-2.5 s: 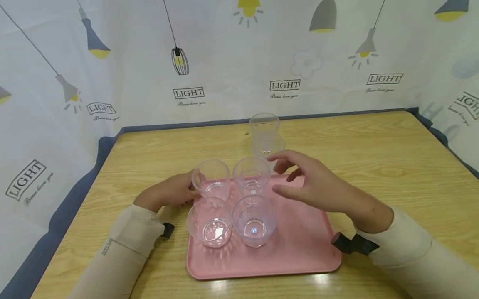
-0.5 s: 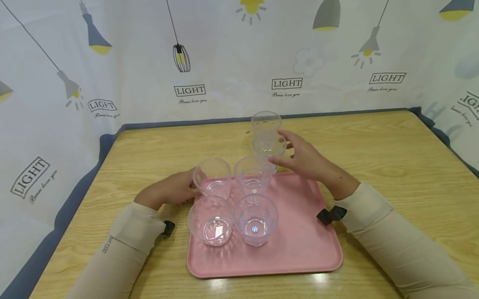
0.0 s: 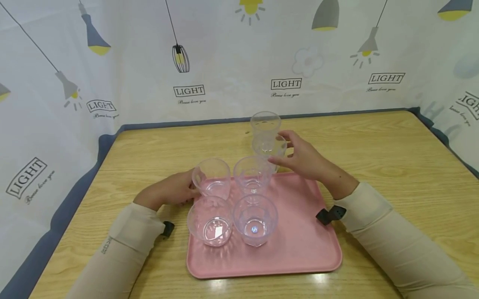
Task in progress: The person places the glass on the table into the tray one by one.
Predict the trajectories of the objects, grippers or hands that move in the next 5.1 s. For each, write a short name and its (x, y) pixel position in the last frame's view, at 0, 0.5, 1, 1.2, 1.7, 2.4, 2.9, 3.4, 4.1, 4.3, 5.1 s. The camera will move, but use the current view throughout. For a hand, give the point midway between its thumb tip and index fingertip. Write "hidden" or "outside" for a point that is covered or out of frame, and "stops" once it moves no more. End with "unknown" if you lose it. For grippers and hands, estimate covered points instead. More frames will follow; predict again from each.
clear plastic glass: (269, 151) (270, 151) (271, 152) (272, 152) (272, 152) (286, 150) (288, 165) (292, 170) (294, 175) (294, 177) (294, 179)
right hand: (273, 146) (273, 147) (272, 145) (272, 145) (272, 146) (285, 144) (283, 154) (288, 164) (291, 172) (291, 173) (290, 168)

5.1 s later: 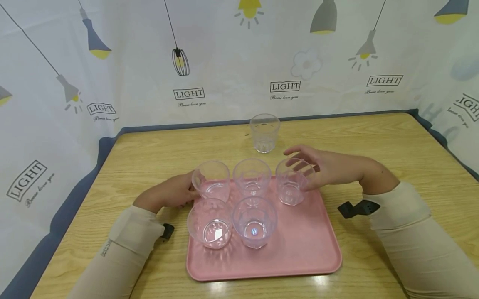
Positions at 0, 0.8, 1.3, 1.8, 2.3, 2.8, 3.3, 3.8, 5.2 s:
right hand: (289, 169) (286, 136) (281, 126) (273, 127) (269, 126) (268, 126) stops

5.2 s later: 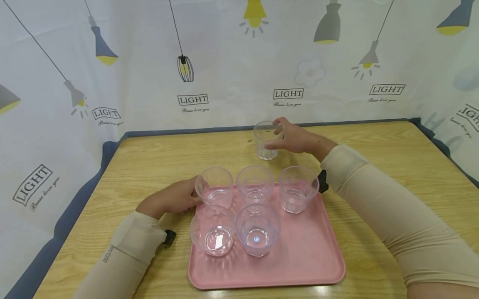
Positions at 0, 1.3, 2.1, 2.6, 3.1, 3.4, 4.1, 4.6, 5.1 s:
clear plastic glass: (268, 140) (274, 139) (291, 135) (311, 133) (331, 134) (335, 145) (324, 181) (319, 204) (318, 215)
right hand: (269, 134) (272, 133) (290, 129) (309, 128) (329, 130) (334, 140) (322, 176) (317, 199) (314, 211)

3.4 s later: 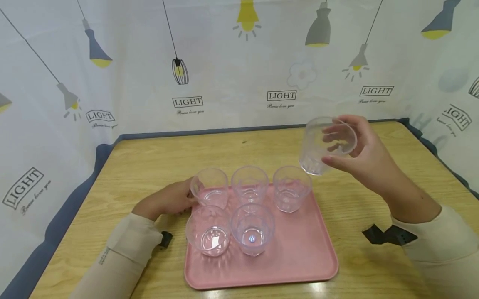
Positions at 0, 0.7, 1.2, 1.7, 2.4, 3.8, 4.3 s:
clear plastic glass: (326, 145) (316, 180) (312, 202) (310, 213) (306, 225) stops
right hand: (325, 140) (314, 175) (309, 197) (306, 209) (303, 221) stops

